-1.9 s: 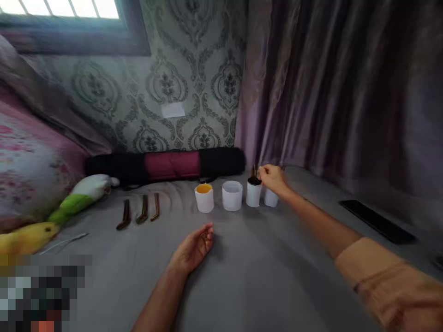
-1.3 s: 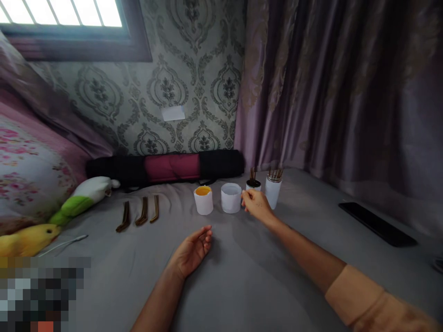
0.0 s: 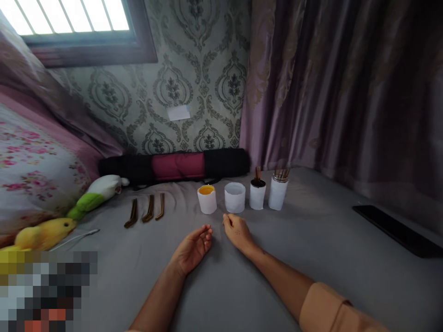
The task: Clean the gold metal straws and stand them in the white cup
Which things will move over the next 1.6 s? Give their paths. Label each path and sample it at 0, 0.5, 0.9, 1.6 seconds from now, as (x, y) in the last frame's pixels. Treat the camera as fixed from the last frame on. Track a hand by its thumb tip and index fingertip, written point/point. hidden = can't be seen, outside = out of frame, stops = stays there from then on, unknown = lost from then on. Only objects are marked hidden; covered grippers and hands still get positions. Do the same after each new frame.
left hand: (206, 228)/(209, 227) (204, 224)/(203, 223) (197, 219)/(195, 219) (180, 218)/(179, 218)

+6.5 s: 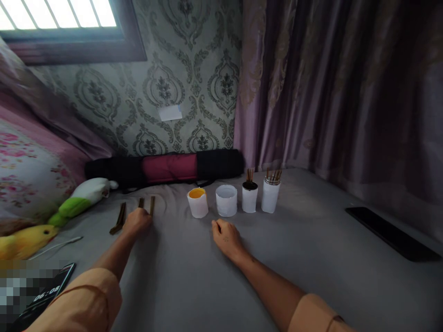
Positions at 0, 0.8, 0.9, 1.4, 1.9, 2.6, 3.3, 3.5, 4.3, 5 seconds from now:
gold metal straw: hidden (159, 210) (160, 211) (166, 212) (172, 215) (176, 211) (191, 204) (195, 202) (216, 214) (218, 215)
left hand: (151, 218)/(150, 220) (162, 215)/(161, 213) (164, 216)/(164, 213) (172, 220)/(172, 215) (181, 225)/(181, 219) (190, 229)/(189, 224) (195, 234)/(199, 227) (193, 235)/(199, 227) (197, 241)/(203, 232) (198, 239)/(205, 236)
right hand: (215, 222)/(215, 232) (215, 222)/(215, 232) (215, 222)/(215, 232) (215, 222)/(215, 232) (215, 222)/(215, 232) (214, 223)/(212, 232) (214, 224)/(210, 228) (212, 223)/(209, 226) stops

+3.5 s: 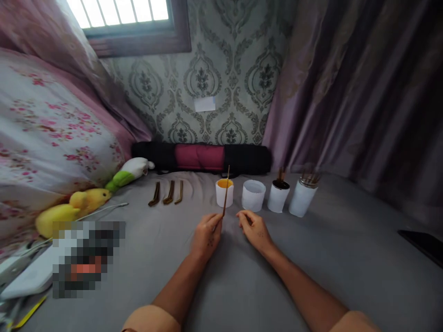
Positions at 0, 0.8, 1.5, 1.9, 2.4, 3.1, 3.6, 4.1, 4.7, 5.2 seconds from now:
gold metal straw: (226, 192) (246, 207) (247, 208) (248, 209) (248, 210) (249, 212) (249, 216) (252, 216) (253, 215) (288, 199)
left hand: (223, 221)/(228, 215) (225, 228)/(230, 221) (226, 226)/(232, 225) (231, 230)/(236, 226) (232, 228)/(237, 227) (232, 228)/(236, 229) (232, 228)/(236, 229) (232, 229)/(236, 228) (232, 224)/(235, 226) (221, 219)/(227, 220)
right hand: (241, 214)/(236, 217) (238, 216)/(236, 211) (240, 212)/(237, 213) (243, 211)/(240, 212) (244, 212)/(241, 214) (250, 209)/(247, 211) (271, 197)/(264, 199) (277, 197)/(272, 200) (281, 195)/(278, 200) (317, 182)/(313, 186)

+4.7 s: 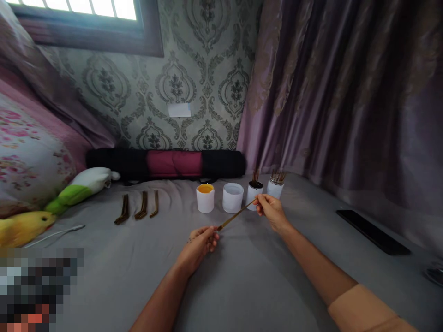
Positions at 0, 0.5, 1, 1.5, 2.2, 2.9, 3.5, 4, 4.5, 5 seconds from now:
gold metal straw: (236, 215) (263, 196) (274, 172) (270, 174) (259, 180) (258, 180) (258, 180) (258, 180) (257, 180) hidden
left hand: (216, 227)/(219, 228) (205, 224)/(211, 224) stops
right hand: (258, 193)/(256, 198) (284, 179)/(281, 183) (298, 151)/(293, 156) (283, 154)/(279, 157) (263, 166)/(260, 170) (261, 170)/(259, 175) (260, 173)/(259, 174) (260, 173)/(258, 175) (262, 171)/(259, 172) (265, 163)/(263, 165)

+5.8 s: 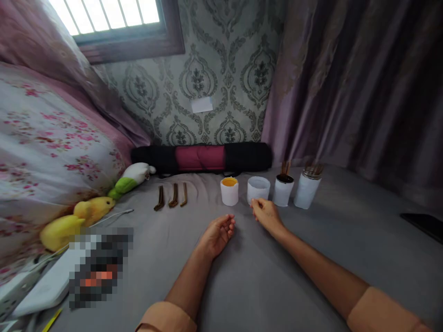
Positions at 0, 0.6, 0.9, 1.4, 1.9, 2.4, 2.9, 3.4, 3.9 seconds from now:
left hand: (230, 216)/(233, 216) (216, 207)/(216, 207) (201, 205)/(201, 205) (182, 202)/(184, 200) (187, 201)/(186, 202) stops
right hand: (253, 199)/(250, 208) (247, 210)/(246, 217) (247, 210)/(247, 218) (248, 210)/(247, 217) stops

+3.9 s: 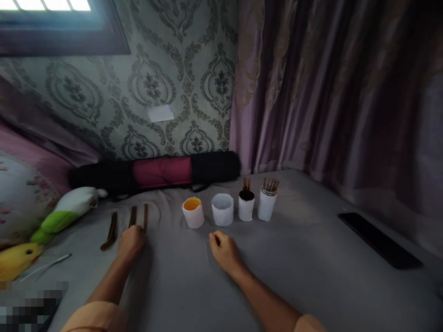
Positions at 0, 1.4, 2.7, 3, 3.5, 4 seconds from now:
gold metal straw: hidden hidden (165, 227) (168, 227) (172, 220) (187, 213)

